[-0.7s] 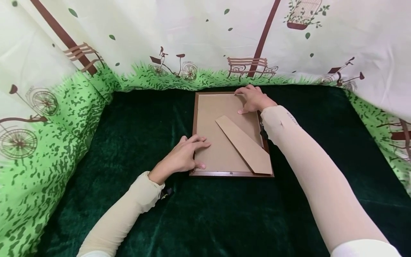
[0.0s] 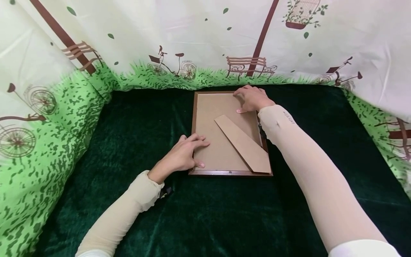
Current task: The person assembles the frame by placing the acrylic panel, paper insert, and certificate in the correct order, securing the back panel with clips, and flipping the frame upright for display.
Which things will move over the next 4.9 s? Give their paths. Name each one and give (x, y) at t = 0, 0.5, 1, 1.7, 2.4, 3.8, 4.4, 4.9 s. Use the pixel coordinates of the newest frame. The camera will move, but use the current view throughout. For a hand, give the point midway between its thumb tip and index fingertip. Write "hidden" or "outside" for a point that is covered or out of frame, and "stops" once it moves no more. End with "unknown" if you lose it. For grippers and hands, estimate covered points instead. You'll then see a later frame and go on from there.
left hand: (210, 155) (210, 155) (209, 156) (209, 155) (205, 123) (203, 114) (199, 135) (198, 156)
right hand: (239, 102) (239, 101) (242, 104) (256, 130) stops

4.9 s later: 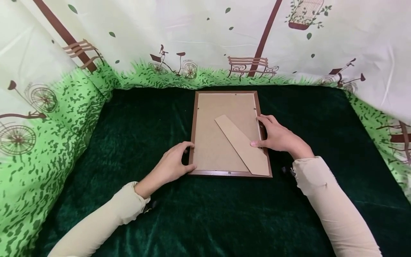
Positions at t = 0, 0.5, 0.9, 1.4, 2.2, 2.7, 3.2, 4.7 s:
left hand: (198, 156) (199, 160) (198, 159) (197, 160) (198, 160) (198, 158) (196, 158) (215, 165)

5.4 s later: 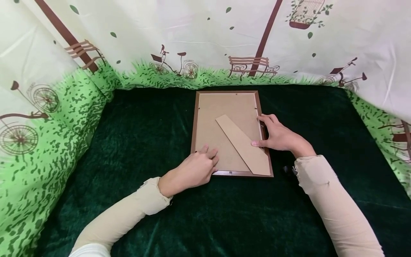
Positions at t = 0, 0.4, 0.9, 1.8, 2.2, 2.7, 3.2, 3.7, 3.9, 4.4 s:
left hand: (221, 164) (221, 163) (221, 164) (220, 164) (221, 164) (221, 164) (221, 163) (221, 162) (221, 162) (196, 131)

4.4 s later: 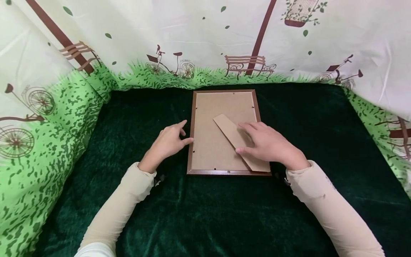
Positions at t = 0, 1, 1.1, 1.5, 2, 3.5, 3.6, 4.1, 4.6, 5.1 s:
brown wooden picture frame with stand: (227, 131) (227, 131) (227, 131) (228, 129) (231, 122) (223, 90) (222, 93) (222, 96) (225, 99) (225, 99)
left hand: (194, 131) (194, 146) (194, 146) (195, 135) (201, 125) (169, 103) (167, 101) (169, 103) (174, 114) (173, 113)
right hand: (242, 138) (237, 143) (237, 144) (240, 140) (246, 127) (239, 117) (237, 119) (241, 118) (284, 73) (284, 69)

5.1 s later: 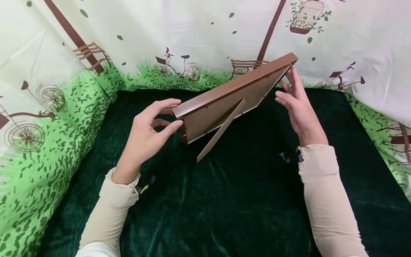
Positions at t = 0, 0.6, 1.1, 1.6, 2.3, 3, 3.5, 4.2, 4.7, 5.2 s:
brown wooden picture frame with stand: (231, 101) (228, 101) (222, 94) (224, 90) (223, 91) (221, 98) (220, 104) (219, 105) (213, 109) (209, 111)
left hand: (182, 113) (172, 104) (164, 85) (162, 74) (159, 71) (158, 72) (166, 72) (194, 86) (202, 93) (197, 92)
right hand: (289, 74) (292, 79) (294, 81) (296, 81) (293, 77) (285, 99) (277, 127) (277, 134) (261, 148) (247, 157)

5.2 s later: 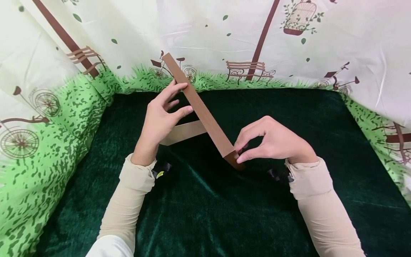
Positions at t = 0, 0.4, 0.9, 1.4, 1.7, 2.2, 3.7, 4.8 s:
brown wooden picture frame with stand: (204, 114) (201, 116) (201, 118) (209, 113) (213, 106) (213, 105) (200, 105) (218, 101)
left hand: (191, 94) (187, 96) (193, 102) (205, 105) (207, 112) (207, 122) (188, 122) (183, 110)
right hand: (241, 158) (227, 165) (221, 168) (213, 162) (210, 149) (205, 149) (215, 39) (262, 52)

